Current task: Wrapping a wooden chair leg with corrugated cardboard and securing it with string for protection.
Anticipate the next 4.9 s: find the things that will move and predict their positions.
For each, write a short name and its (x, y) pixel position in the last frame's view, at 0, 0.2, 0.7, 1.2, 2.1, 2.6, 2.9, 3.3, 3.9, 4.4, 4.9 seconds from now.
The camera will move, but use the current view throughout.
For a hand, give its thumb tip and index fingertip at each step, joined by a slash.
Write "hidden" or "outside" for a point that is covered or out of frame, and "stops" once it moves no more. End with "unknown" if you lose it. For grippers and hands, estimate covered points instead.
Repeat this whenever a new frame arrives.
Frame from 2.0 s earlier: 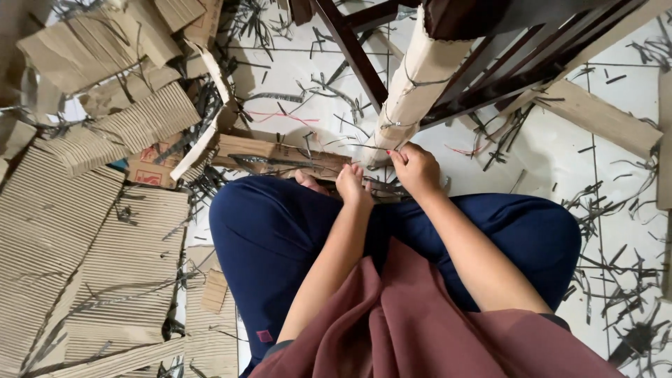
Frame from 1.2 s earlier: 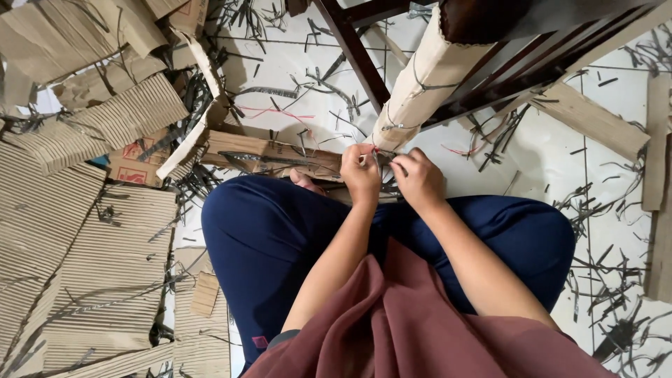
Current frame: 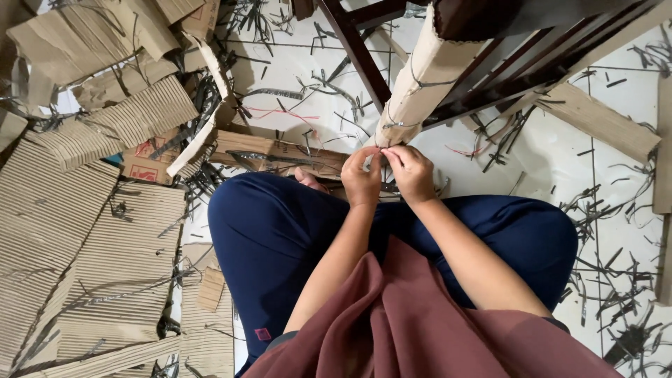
right hand: (382, 150)/(388, 151) (382, 155)/(383, 149) (388, 151)/(388, 148) (386, 148)/(393, 150) (389, 157)/(400, 153) (393, 159)/(396, 160) (383, 162)/(387, 165) (390, 152)/(389, 153) stops

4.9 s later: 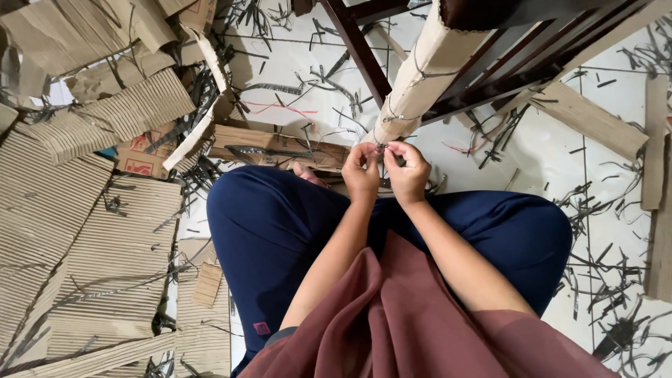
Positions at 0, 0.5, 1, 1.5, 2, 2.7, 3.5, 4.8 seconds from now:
black-handled scissors: (385, 184) (385, 184) (385, 184) (385, 184) (385, 184) (385, 184) (397, 187) (428, 178)
left hand: (376, 150)/(375, 149) (376, 150)/(375, 149) (374, 152)/(376, 150) (374, 151)/(373, 148) (364, 149)/(352, 150) (381, 152)/(376, 156) (379, 164)/(385, 165) (368, 179)/(379, 180)
right hand: (387, 150)/(389, 145) (382, 147)/(380, 141) (383, 151)/(377, 145) (379, 153)/(379, 143) (388, 153)/(390, 147) (390, 179)/(390, 168) (410, 181)/(413, 179) (434, 194)/(443, 186)

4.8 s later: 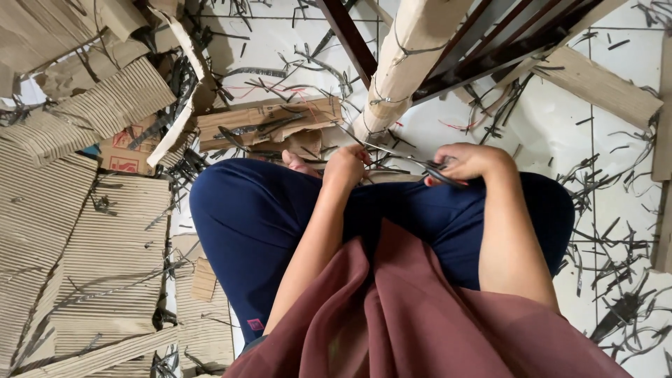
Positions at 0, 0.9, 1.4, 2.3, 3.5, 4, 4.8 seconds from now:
thin black tying string: (370, 149) (374, 152) (385, 157) hidden hidden hidden hidden
black-handled scissors: (420, 166) (400, 167) (404, 170) (406, 170) (406, 170) hidden hidden
flat black plastic strip: hidden hidden hidden (417, 152) (432, 122) (415, 136) (397, 173)
left hand: (360, 168)/(371, 168) (377, 164)/(376, 163) (390, 154)/(392, 156) (371, 172)/(370, 172) (396, 186)/(397, 175) (415, 181)/(411, 173) (398, 193)/(391, 187)
right hand: (429, 181)/(439, 171) (409, 187)/(426, 186) (416, 184)/(419, 176) (428, 164)/(422, 152) (425, 128)/(428, 132) (412, 144)/(416, 143) (404, 168)/(401, 174)

